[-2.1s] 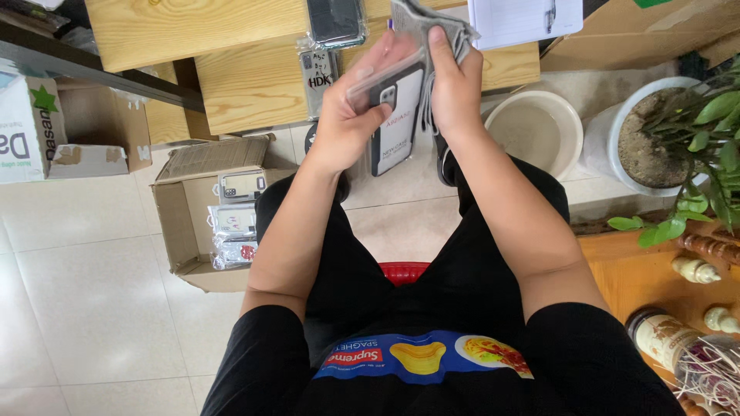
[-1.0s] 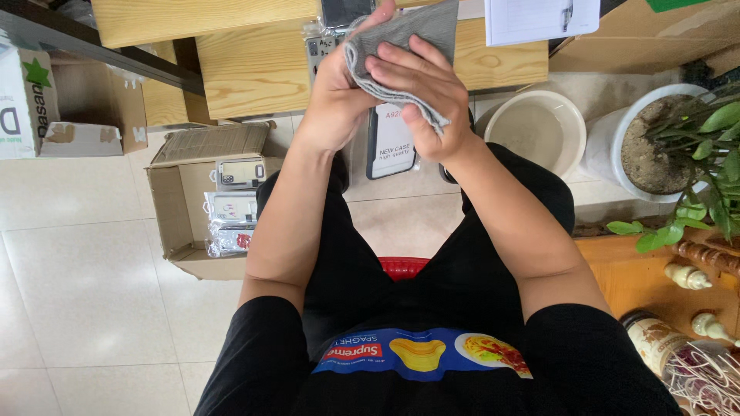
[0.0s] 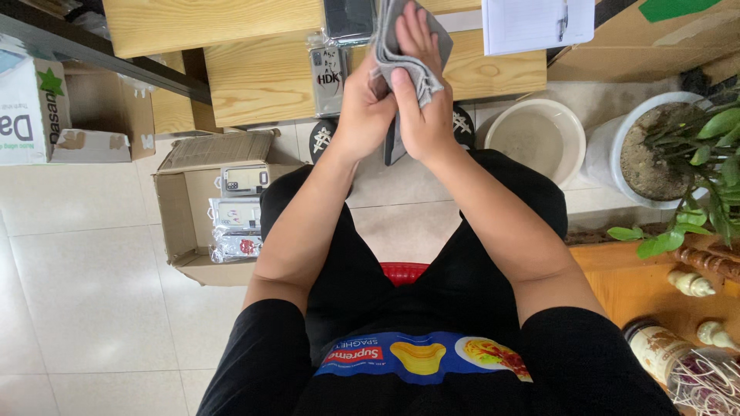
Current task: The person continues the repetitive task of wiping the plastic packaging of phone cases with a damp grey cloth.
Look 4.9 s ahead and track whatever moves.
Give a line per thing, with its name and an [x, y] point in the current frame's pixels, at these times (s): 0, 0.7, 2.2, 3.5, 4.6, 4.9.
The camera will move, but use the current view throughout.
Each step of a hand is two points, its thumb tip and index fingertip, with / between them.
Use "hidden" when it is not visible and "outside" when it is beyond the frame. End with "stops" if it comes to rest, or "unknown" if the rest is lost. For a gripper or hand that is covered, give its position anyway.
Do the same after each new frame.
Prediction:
grey cloth: [410, 49] [455, 35] [394, 61] [439, 63] [435, 64] [426, 67]
black-rimmed phone case in clear plastic bag: [391, 121] [402, 107] hidden [356, 27] [332, 6] [368, 17]
left hand: [406, 90]/[407, 39] [400, 99]/[395, 23] [376, 87]/[385, 82] [295, 24]/[304, 25] [241, 24]/[251, 3] [266, 22]/[282, 13]
right hand: [402, 73]/[400, 25] [444, 58]/[440, 12] [394, 113]/[365, 73] [474, 49]/[472, 41] [467, 37]/[471, 60] [457, 27]/[438, 26]

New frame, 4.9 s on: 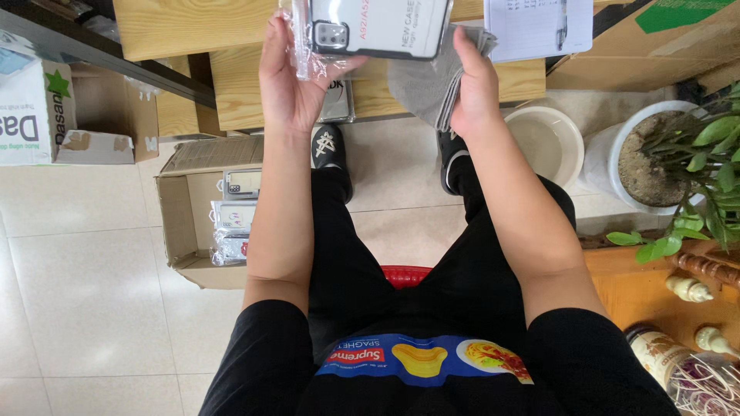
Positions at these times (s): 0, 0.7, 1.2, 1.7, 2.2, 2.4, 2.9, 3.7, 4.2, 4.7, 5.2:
grey cloth: [430, 74] [381, 80] [438, 82] [397, 81] [470, 45] [481, 52] [420, 52] [385, 72] [472, 26] [396, 82] [428, 34]
black-rimmed phone case in clear plastic bag: [376, 25] [355, 49] [361, 52] [392, 43] [435, 115] [419, 78] [414, 56] [373, 24] [417, 92] [334, 45] [394, 71]
left hand: [278, 29]/[292, 20] [332, 48]/[351, 38] [337, 55]/[338, 14] [341, 59]/[374, 20] [439, 143]/[441, 68] [411, 118]/[401, 27] [384, 93]/[405, 58] [338, 55]/[358, 16] [405, 125]/[406, 47] [318, 47]/[315, 16] [383, 72]/[391, 39]
right hand: [461, 36]/[443, 35] [361, 147]/[351, 105] [462, 66]/[441, 39] [369, 134]/[367, 75] [472, 45]/[465, 2] [500, 44]/[504, 10] [398, 98]/[393, 42] [363, 123]/[357, 67] [494, 27]/outside [403, 111]/[386, 75] [442, 64]/[427, 1]

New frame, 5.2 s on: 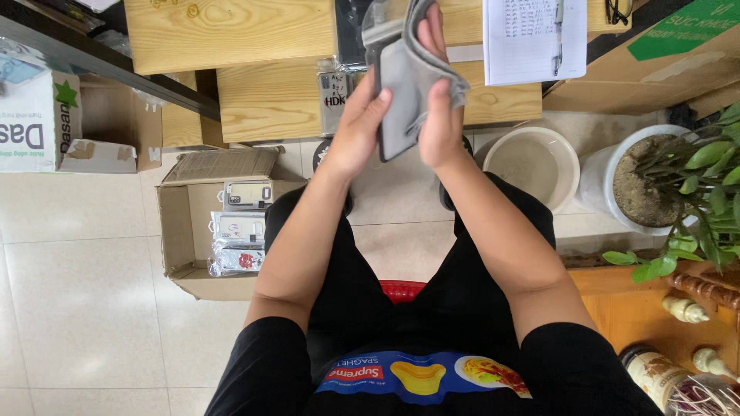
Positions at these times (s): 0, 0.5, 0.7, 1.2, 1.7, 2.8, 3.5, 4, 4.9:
grey cloth: [430, 60] [392, 95] [406, 114] [421, 64] [404, 70] [390, 86] [424, 59] [406, 77] [403, 113]
black-rimmed phone case in clear plastic bag: [397, 92] [334, 60] [317, 52] [406, 122] [387, 91] [373, 71] [404, 101] [394, 125] [315, 67]
left hand: [387, 93]/[394, 62] [305, 59]/[313, 25] [294, 54]/[286, 17] [390, 102]/[412, 72] [387, 93]/[398, 50] [346, 75]/[367, 65] [390, 102]/[414, 77] [405, 124]/[410, 101] [292, 54]/[278, 21]
right hand: [444, 88]/[430, 29] [386, 116]/[391, 79] [420, 99]/[406, 96] [398, 111]/[401, 53] [396, 109]/[409, 60] [386, 150]/[370, 89] [398, 101]/[399, 47] [398, 127]/[389, 76] [409, 105]/[399, 107]

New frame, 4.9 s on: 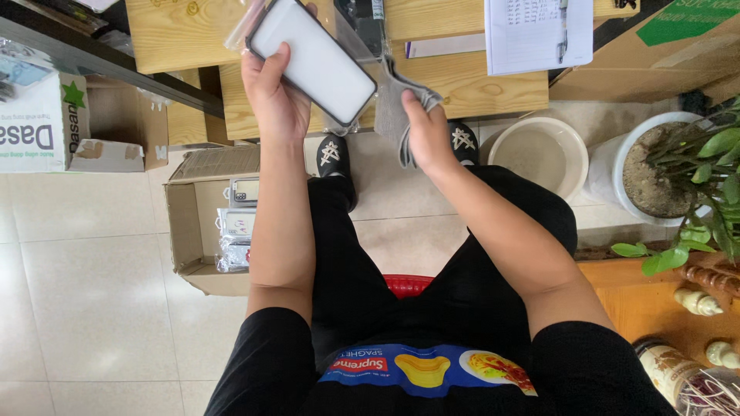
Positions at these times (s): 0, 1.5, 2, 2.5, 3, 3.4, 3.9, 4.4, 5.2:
grey cloth: [402, 106] [443, 66] [396, 132] [403, 81] [417, 80] [448, 81] [398, 91] [415, 82] [444, 77]
black-rimmed phone case in clear plastic bag: [312, 62] [369, 53] [341, 48] [395, 137] [392, 136] [387, 128] [392, 145] [392, 147] [382, 130]
left hand: [288, 50]/[273, 16] [349, 58]/[354, 53] [327, 55]/[310, 29] [404, 117]/[408, 114] [399, 131]/[408, 113] [389, 118]/[395, 69] [413, 104]/[412, 65] [410, 122]/[416, 91] [372, 121]/[372, 36]
right hand: [409, 98]/[398, 101] [442, 76]/[442, 51] [415, 105]/[403, 111] [397, 137]/[369, 94] [402, 121]/[385, 91] [445, 80]/[436, 65] [388, 147]/[372, 97] [394, 126]/[383, 85] [468, 64]/[450, 81]

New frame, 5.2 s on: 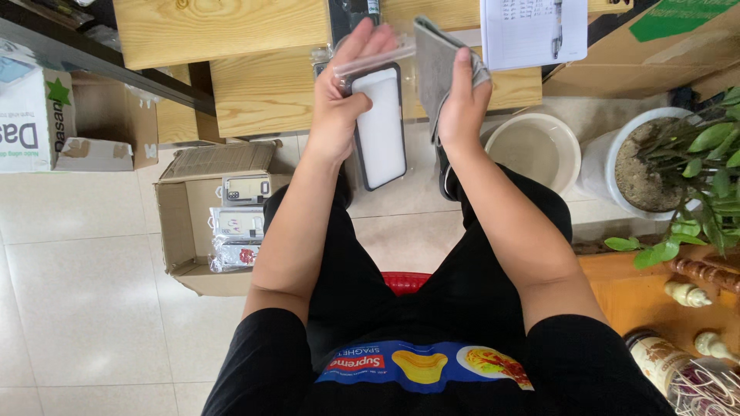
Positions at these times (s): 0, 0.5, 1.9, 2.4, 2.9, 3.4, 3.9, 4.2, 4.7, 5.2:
grey cloth: [442, 72] [406, 74] [399, 96] [437, 68] [392, 82] [395, 86] [428, 56] [443, 73] [413, 61] [450, 67]
black-rimmed phone case in clear plastic bag: [379, 125] [398, 149] [388, 131] [403, 133] [394, 144] [402, 152] [408, 143] [391, 133] [402, 135] [399, 134]
left hand: [369, 116]/[370, 29] [396, 136]/[412, 91] [400, 89]/[383, 34] [394, 129]/[409, 51] [396, 106]/[399, 61] [330, 70]/[409, 48] [405, 143]/[416, 61] [373, 124]/[387, 38] [387, 116]/[403, 46] [386, 125]/[413, 48]
right hand: [466, 58]/[447, 76] [413, 105]/[393, 66] [401, 108]/[385, 66] [451, 51]/[435, 57] [395, 122]/[365, 89] [378, 133]/[359, 88] [430, 68]/[433, 24] [464, 44]/[460, 57] [407, 88]/[406, 41] [473, 47]/[455, 44]

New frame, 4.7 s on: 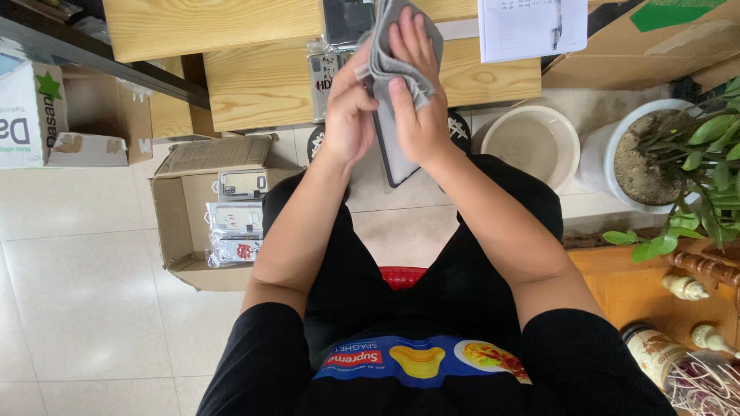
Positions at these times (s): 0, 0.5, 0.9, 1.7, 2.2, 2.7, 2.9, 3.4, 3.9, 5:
grey cloth: [405, 52] [444, 58] [396, 53] [407, 51] [380, 70] [343, 115] [345, 126] [416, 52] [357, 103] [441, 56]
black-rimmed phone case in clear plastic bag: [395, 129] [392, 128] [394, 136] [396, 132] [361, 103] [328, 62] [309, 69] [396, 91] [323, 36] [378, 31]
left hand: [380, 109]/[395, 37] [378, 119]/[405, 38] [372, 102]/[375, 98] [373, 81]/[415, 61] [346, 59]/[370, 38] [281, 45]/[287, 39] [254, 43]/[261, 31] [372, 65]/[386, 44] [285, 41]/[297, 7] [391, 68]/[401, 82]
right hand: [400, 81]/[398, 32] [467, 37]/[449, 34] [376, 103]/[354, 54] [398, 78]/[399, 24] [364, 115]/[356, 63] [339, 168]/[316, 139] [352, 170]/[325, 150] [415, 94]/[401, 33] [352, 156]/[328, 126] [444, 65]/[441, 51]

